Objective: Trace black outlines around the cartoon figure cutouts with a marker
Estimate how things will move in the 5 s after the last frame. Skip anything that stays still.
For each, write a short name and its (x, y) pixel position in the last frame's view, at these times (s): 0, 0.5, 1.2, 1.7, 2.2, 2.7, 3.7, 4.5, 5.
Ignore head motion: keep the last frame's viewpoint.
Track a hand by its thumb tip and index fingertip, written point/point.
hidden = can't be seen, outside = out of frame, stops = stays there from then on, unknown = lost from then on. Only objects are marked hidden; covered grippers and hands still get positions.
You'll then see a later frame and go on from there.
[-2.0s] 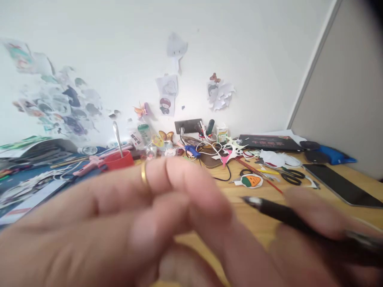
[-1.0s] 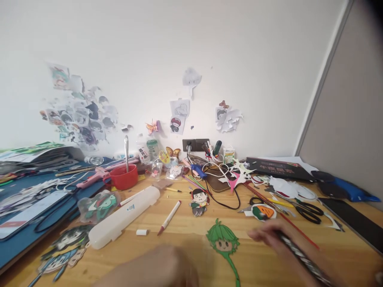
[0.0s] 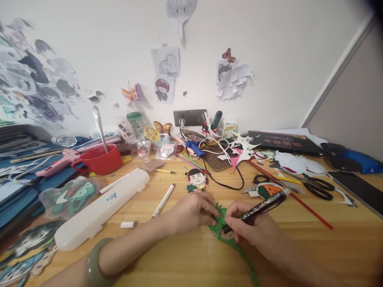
black patterned marker: (257, 210) (267, 219) (267, 221) (268, 218) (268, 219) (269, 222) (267, 222) (269, 221) (270, 221)
right hand: (226, 216)/(231, 227) (232, 224)/(243, 229) (233, 224)/(243, 230) (234, 225)/(245, 229) (234, 224)/(245, 228) (231, 226)/(242, 231) (230, 227)/(241, 233) (232, 227)/(242, 231) (233, 227)/(243, 231)

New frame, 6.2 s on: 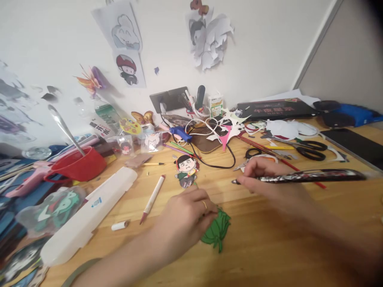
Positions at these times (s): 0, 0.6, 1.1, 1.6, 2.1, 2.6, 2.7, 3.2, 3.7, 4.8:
black patterned marker: (299, 177) (260, 186) (263, 188) (264, 189) (264, 189) (264, 188) (265, 188) (264, 186) (266, 188) (266, 184)
green-haired cartoon cutout: (215, 226) (218, 217) (219, 215) (219, 214) (219, 214) (220, 215) (220, 215) (220, 215) (220, 213) (218, 198)
left hand: (217, 215)/(220, 219) (207, 221)/(216, 223) (209, 217)/(216, 222) (206, 216)/(215, 222) (208, 212)/(214, 223) unknown
right hand: (237, 178)/(248, 182) (223, 196)/(232, 198) (223, 199)/(231, 201) (223, 198)/(232, 200) (223, 199)/(232, 200) (226, 201)/(234, 200) (226, 201)/(234, 201) (226, 201)/(234, 200) (226, 200)/(234, 199) (229, 199)/(241, 202)

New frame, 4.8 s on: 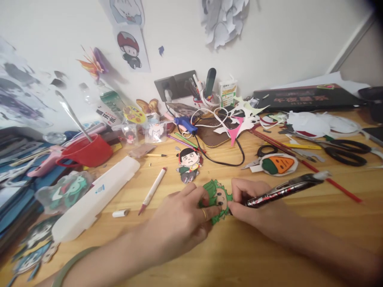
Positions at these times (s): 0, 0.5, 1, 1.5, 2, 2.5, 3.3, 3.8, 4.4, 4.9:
left hand: (209, 219)/(222, 213) (214, 216)/(218, 214) (213, 218)/(221, 212) (214, 218)/(218, 214) (213, 218)/(219, 214) (214, 217)/(215, 217) (213, 218)/(221, 213) (215, 216)/(218, 214) (214, 216)/(216, 217) (213, 217)/(222, 212)

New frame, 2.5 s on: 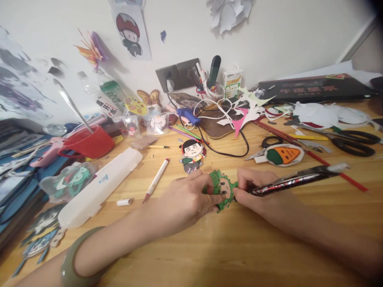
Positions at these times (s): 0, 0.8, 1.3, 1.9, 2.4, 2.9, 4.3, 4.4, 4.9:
black patterned marker: (288, 181) (292, 178) (291, 178) (292, 177) (290, 177) (312, 155) (281, 189) stops
green-haired cartoon cutout: (223, 189) (223, 189) (223, 189) (223, 188) (223, 189) (229, 197) (225, 198) stops
left hand: (219, 204)/(220, 205) (218, 206)/(226, 201) (220, 204)/(222, 203) (219, 204)/(220, 206) (218, 205)/(226, 201) (209, 196)/(225, 199) (218, 204)/(224, 206) stops
right hand: (236, 191)/(251, 197) (237, 188)/(251, 194) (236, 188)/(252, 195) (238, 186)/(252, 193) (237, 185)/(252, 192) (247, 158)/(262, 164) (228, 201)/(243, 207) (229, 201)/(244, 207) (231, 201)/(246, 206)

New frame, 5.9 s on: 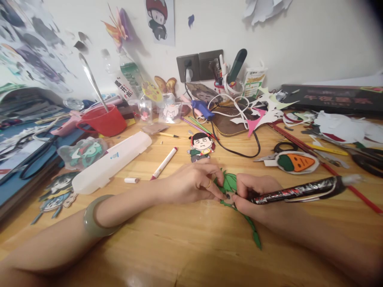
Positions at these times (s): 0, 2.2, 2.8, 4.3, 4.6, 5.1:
black patterned marker: (293, 193) hidden (290, 183) (291, 184) stops
green-haired cartoon cutout: (230, 192) (229, 184) stops
left hand: (220, 198)/(228, 201) (217, 192)/(223, 190) (223, 193)/(231, 194) (222, 190)/(231, 195) stops

